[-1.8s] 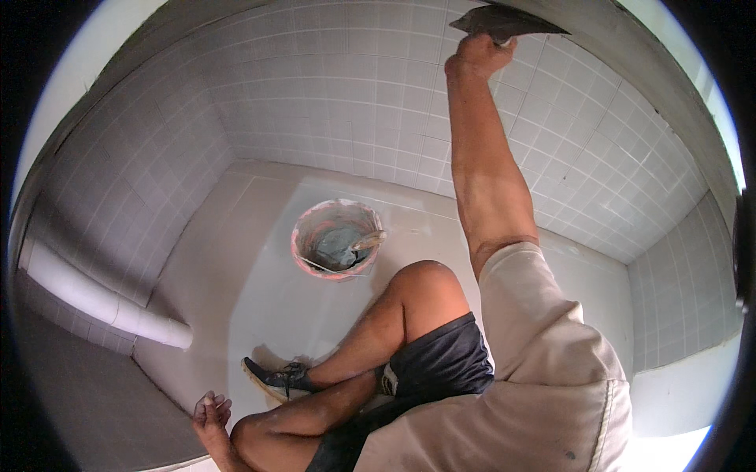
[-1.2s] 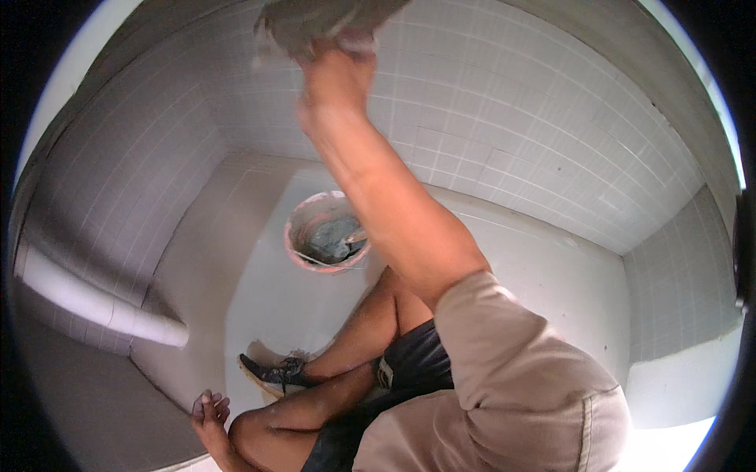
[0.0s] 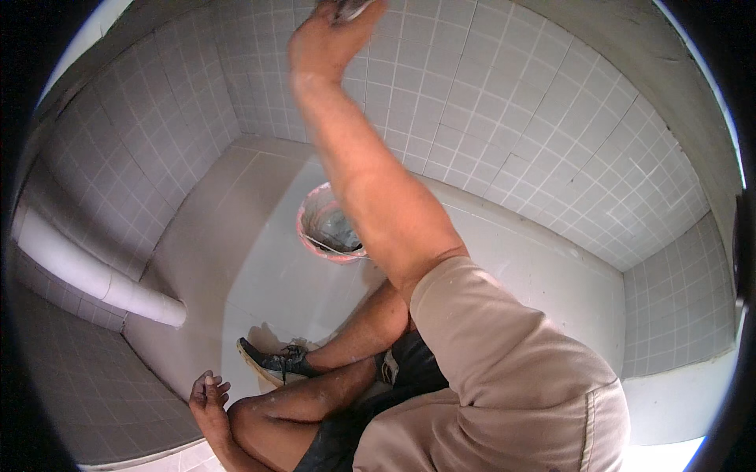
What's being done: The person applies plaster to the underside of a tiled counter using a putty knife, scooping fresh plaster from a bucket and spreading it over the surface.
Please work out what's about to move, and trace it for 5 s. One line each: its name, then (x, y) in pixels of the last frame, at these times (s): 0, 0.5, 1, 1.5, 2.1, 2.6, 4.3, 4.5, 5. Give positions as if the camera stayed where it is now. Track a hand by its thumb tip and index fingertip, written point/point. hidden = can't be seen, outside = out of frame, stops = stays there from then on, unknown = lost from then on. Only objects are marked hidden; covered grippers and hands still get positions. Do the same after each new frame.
wide plaster-covered putty scraper: (352, 6) (488, 15) (508, 72) (511, 7) (317, 21) outside (498, 66) (625, 94) outside
right hand: (345, 8)/outside (517, 22)/(511, 4) (529, 87)/(540, 70) (475, 4)/(490, 4) (294, 51)/(314, 34) (451, 0)/outside (468, 86)/(498, 74) (580, 82)/(589, 77) outside

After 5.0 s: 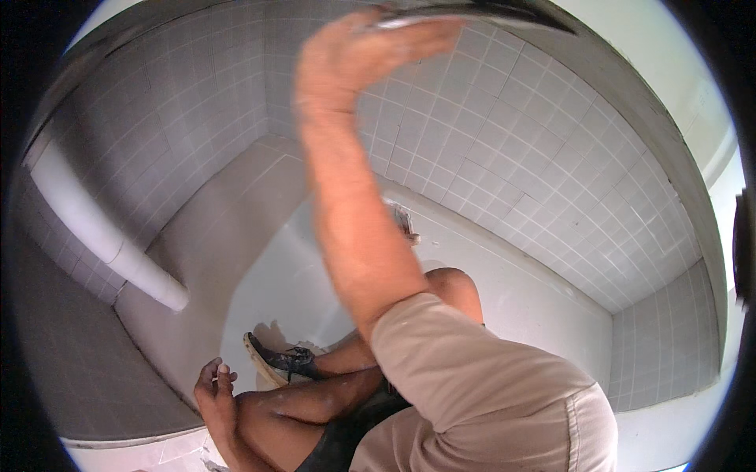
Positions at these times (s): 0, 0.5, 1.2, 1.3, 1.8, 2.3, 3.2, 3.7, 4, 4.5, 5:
wide plaster-covered putty scraper: (472, 14) (242, 248) (255, 236) (259, 243) (263, 258) (269, 262) (288, 272) (291, 277) (296, 285) (258, 263) (213, 273)
small wooden-handled trowel: (412, 238) (412, 238) (393, 240) (391, 242) (383, 233) (378, 236) (374, 258) (376, 219) (350, 231) (376, 228) (353, 260)
left hand: (222, 365)/(220, 361) (262, 361)/(247, 344) (220, 259)/(228, 245) (221, 270)/(233, 255) (215, 272)/(234, 253) (218, 271)/(239, 253) (238, 262)/(260, 256) (249, 257)/(271, 256) (243, 268)/(263, 270) (205, 262)/(234, 247) (155, 299)/(179, 266)
right hand: (386, 10)/(457, 12) (260, 270)/(262, 243) (401, 230)/(404, 221) (397, 241)/(401, 228) (405, 237)/(396, 220) (400, 238)/(401, 231) (382, 254)/(383, 247) (407, 238)/(396, 224) (369, 247)/(353, 231) (404, 238)/(402, 233) (341, 281)/(327, 268)

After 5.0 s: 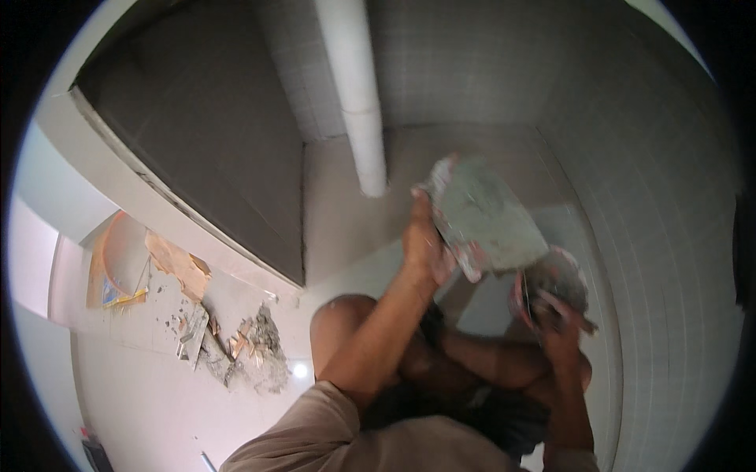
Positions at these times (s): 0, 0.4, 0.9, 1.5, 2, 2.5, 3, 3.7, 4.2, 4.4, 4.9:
wide plaster-covered putty scraper: (484, 218) (437, 242) (346, 272) (376, 1) outside outside (405, 24) outside outside outside (442, 3)
small wooden-handled trowel: (558, 303) (580, 323) stops
left hand: (421, 187)/(457, 184) (351, 249)/(389, 221) (280, 308)/(311, 267) (285, 324)/(284, 314) (284, 322)/(285, 315) (284, 321)/(285, 314) (281, 326)/(282, 319) (286, 320)/(286, 314) stops
right hand: (541, 310)/(541, 291) (466, 308)/(466, 287) (365, 315)/(354, 279) (417, 19)/(408, 4) outside unknown

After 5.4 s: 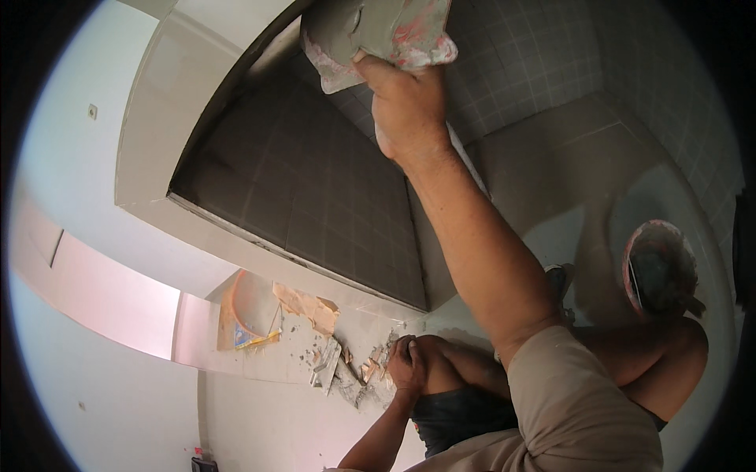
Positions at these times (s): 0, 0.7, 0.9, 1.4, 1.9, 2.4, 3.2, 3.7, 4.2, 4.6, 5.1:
wide plaster-covered putty scraper: (376, 33) (444, 30) outside outside outside outside (393, 65) outside outside outside outside
right hand: (357, 53)/(366, 23) (477, 52)/(472, 25) outside outside outside outside (385, 154)/(388, 114) outside outside outside outside

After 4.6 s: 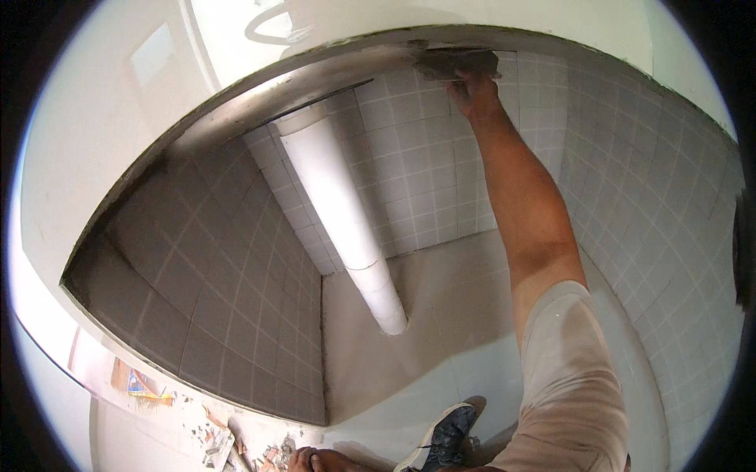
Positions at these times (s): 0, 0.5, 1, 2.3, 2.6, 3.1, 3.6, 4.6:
wide plaster-covered putty scraper: (456, 64) (468, 66) (498, 65) (441, 74) (464, 75) (552, 93) (629, 202) (620, 115)
right hand: (452, 74)/(456, 65) (474, 63)/(479, 56) (509, 51)/(507, 44) (441, 86)/(441, 81) (474, 89)/(476, 80) (590, 112)/(582, 101) (634, 230)/(646, 219) (646, 139)/(651, 124)

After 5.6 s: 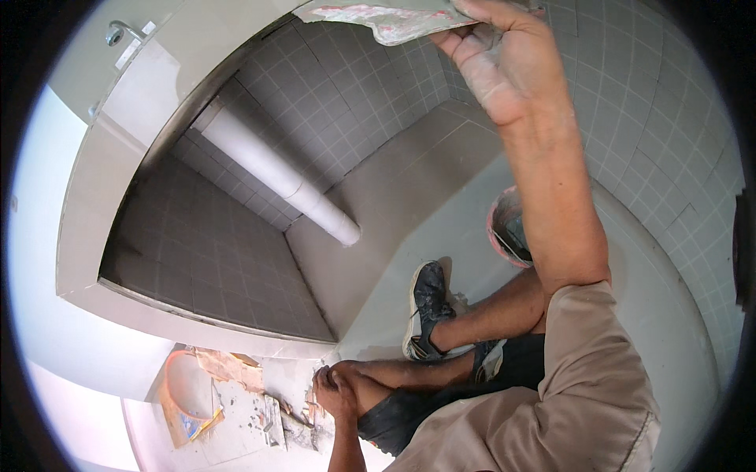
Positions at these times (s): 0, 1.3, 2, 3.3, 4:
wide plaster-covered putty scraper: (396, 17) (527, 54) (578, 143) (582, 192) (411, 240)
left hand: (335, 373)/(327, 368) (336, 379)/(323, 372) (339, 387)/(326, 379) (361, 370)/(344, 355) (394, 272)/(401, 264)
right hand: outside (656, 58)/outside (634, 199)/(630, 147) (617, 240)/(629, 206) (513, 264)/(508, 235)

